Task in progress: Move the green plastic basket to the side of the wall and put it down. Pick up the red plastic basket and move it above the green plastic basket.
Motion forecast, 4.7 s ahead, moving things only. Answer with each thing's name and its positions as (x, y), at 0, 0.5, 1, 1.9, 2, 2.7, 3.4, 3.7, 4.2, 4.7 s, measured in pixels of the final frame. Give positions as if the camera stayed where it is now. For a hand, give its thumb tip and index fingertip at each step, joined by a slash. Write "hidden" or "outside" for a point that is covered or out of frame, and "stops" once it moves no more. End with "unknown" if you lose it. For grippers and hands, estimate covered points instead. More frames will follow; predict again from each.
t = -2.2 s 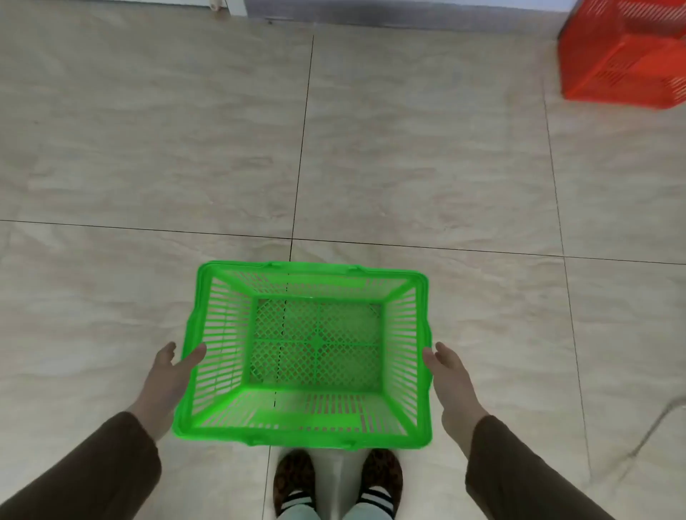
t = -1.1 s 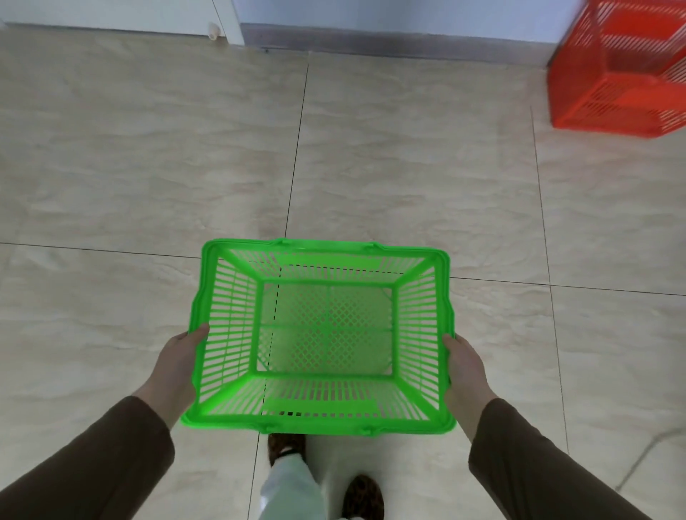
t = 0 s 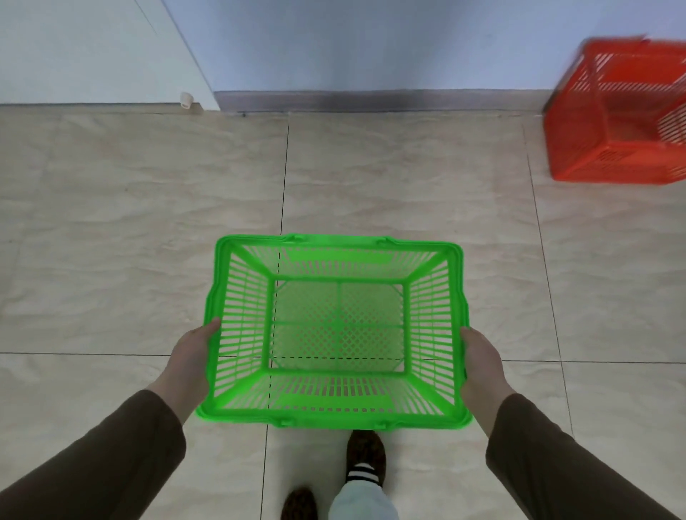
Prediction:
green plastic basket: (338, 329) (338, 280) (339, 233) (354, 166) (355, 161) (356, 148) (348, 144) stops
left hand: (218, 321)/(230, 328) (215, 264)/(222, 274) (223, 206)/(228, 210) (254, 124)/(258, 134) (257, 118)/(261, 127) (269, 109)/(272, 117) (281, 85)/(263, 89) (329, 58)/(312, 60) (426, 49)/(410, 55) (489, 92)/(473, 92)
right hand: (461, 332)/(448, 328) (454, 267)/(444, 265) (451, 213)/(446, 212) (457, 123)/(454, 127) (456, 116)/(454, 121) (447, 102)/(445, 106) (449, 91)/(456, 104) (478, 81)/(483, 100) (552, 97)/(554, 123) (616, 141)/(613, 168)

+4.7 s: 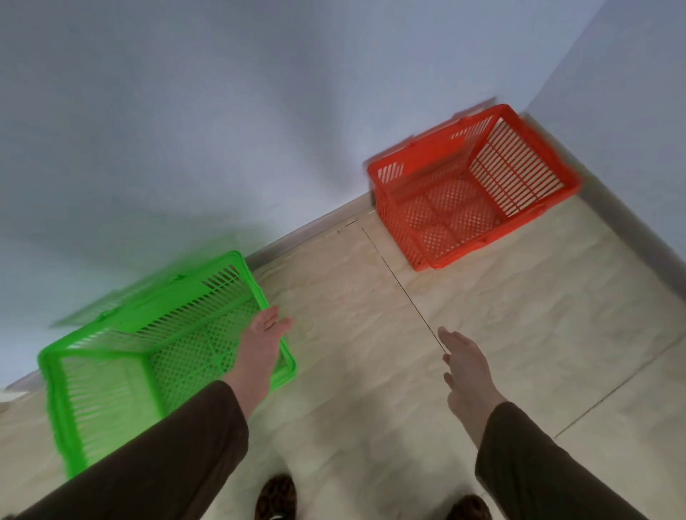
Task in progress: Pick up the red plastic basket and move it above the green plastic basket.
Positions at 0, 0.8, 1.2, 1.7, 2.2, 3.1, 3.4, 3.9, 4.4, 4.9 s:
red plastic basket: (464, 193) (464, 193) (464, 193) (464, 193) (464, 193) (450, 210) (445, 216) (445, 212) (438, 216) (419, 236)
left hand: (291, 322)/(279, 312) (412, 295)/(388, 289) (433, 253)/(411, 253) (461, 216)/(444, 221) (458, 199)/(441, 208) (421, 182)/(403, 196) (408, 204)/(413, 214) (411, 214)/(415, 222) (403, 238)/(403, 242) (375, 283)/(376, 283)
right hand: (437, 328)/(452, 331) (541, 287)/(542, 289) (552, 236)/(552, 238) (575, 178)/(569, 180) (558, 151)/(552, 152) (546, 118)/(539, 133) (537, 136)/(529, 152) (543, 121)/(532, 136) (543, 108)/(530, 124) (527, 121)/(515, 138)

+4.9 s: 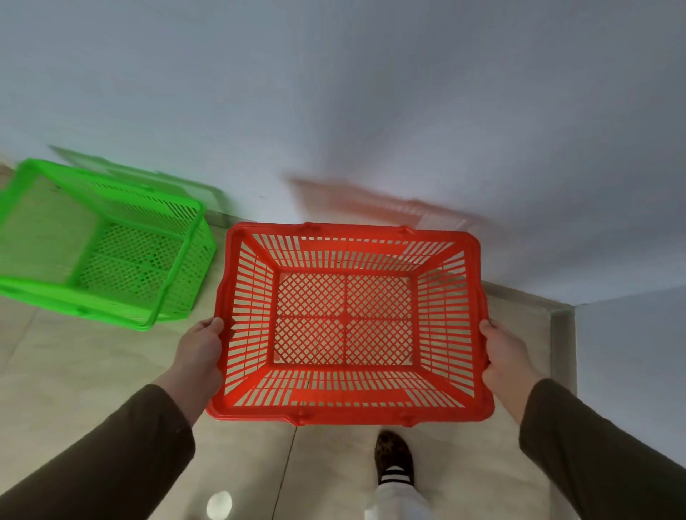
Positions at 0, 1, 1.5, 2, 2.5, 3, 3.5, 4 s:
red plastic basket: (348, 321) (171, 328) (74, 313) outside outside (0, 205) (74, 232) (101, 247)
left hand: (221, 321)/(228, 322) outside outside outside outside outside outside outside
right hand: (485, 316)/(469, 320) (308, 329)/(303, 331) (186, 318)/(197, 318) (40, 311)/(74, 311) (29, 222)/(49, 229) (50, 206)/(59, 214) (130, 231)/(143, 239) (158, 248)/(168, 253)

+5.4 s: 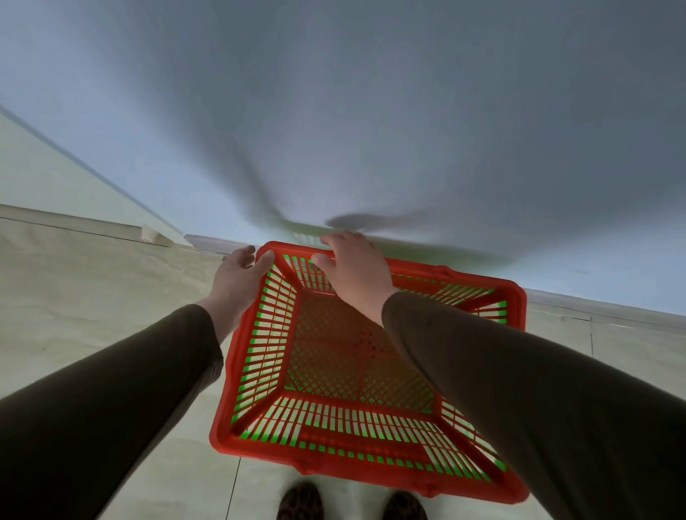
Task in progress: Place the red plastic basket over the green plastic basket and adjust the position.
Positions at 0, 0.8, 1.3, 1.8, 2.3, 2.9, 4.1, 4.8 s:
red plastic basket: (368, 356) (365, 355) (370, 356) (370, 357) (371, 358) (389, 363) (398, 370) (388, 362)
left hand: (270, 247)/(256, 246) (273, 243)/(271, 251) (362, 245)/(348, 234) (390, 256)/(366, 258) (392, 255)/(371, 254) (503, 282)/(472, 265) (557, 333)/(535, 296) (532, 423)/(516, 385)
right hand: (314, 252)/(324, 238) (305, 245)/(320, 256) (395, 257)/(402, 245) (401, 264)/(413, 275) (412, 264)/(418, 264) (515, 294)/(526, 279) (559, 360)/(538, 358) (526, 440)/(501, 442)

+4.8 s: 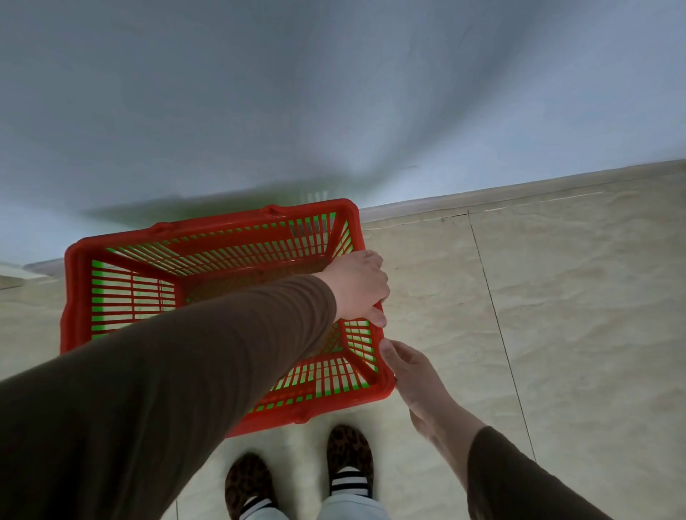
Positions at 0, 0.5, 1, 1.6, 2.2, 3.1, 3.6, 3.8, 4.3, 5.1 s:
red plastic basket: (241, 316) (241, 320) (241, 320) (236, 322) (230, 323) (233, 323) (231, 326) (236, 324) (239, 323) (229, 322)
left hand: (388, 321)/(378, 293) (393, 326)/(387, 281) (302, 419)/(290, 426) (283, 404)/(282, 396) (204, 422)/(223, 416) (163, 436)/(176, 424) (36, 407)/(80, 399) (59, 401)/(94, 395) (62, 399)/(95, 395) (78, 327)/(94, 330)
right hand: (384, 338)/(370, 349) (390, 337)/(394, 343) (339, 384)/(332, 392) (327, 394)/(320, 385) (240, 417)/(238, 408) (195, 426)/(210, 414) (71, 453)/(118, 442) (79, 447)/(115, 436) (81, 447)/(117, 441) (330, 274)/(353, 260)

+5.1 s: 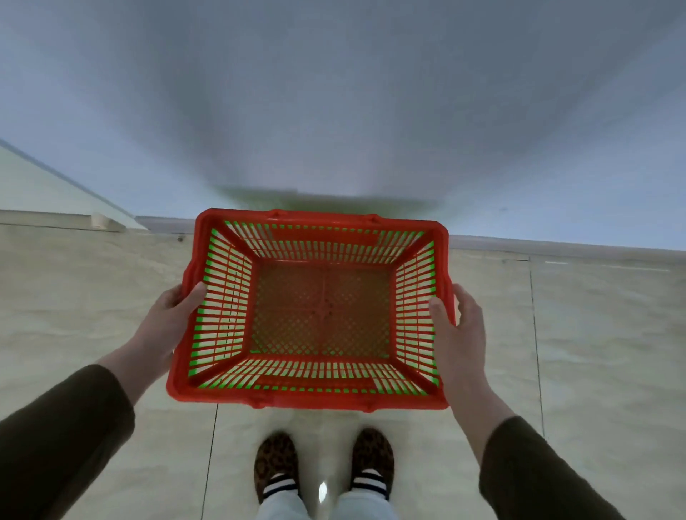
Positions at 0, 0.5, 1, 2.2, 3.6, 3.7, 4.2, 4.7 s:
green plastic basket: (319, 309) (322, 311) (344, 330) outside outside outside outside outside
red plastic basket: (319, 309) (326, 312) (350, 333) outside outside outside outside outside
left hand: (208, 282)/(215, 288) (189, 289)/(207, 304) (192, 296)/(200, 306) (549, 486)/(561, 511) outside outside outside outside
right hand: (433, 290)/(447, 283) (453, 303)/(433, 314) (513, 353)/(489, 362) outside outside outside outside outside

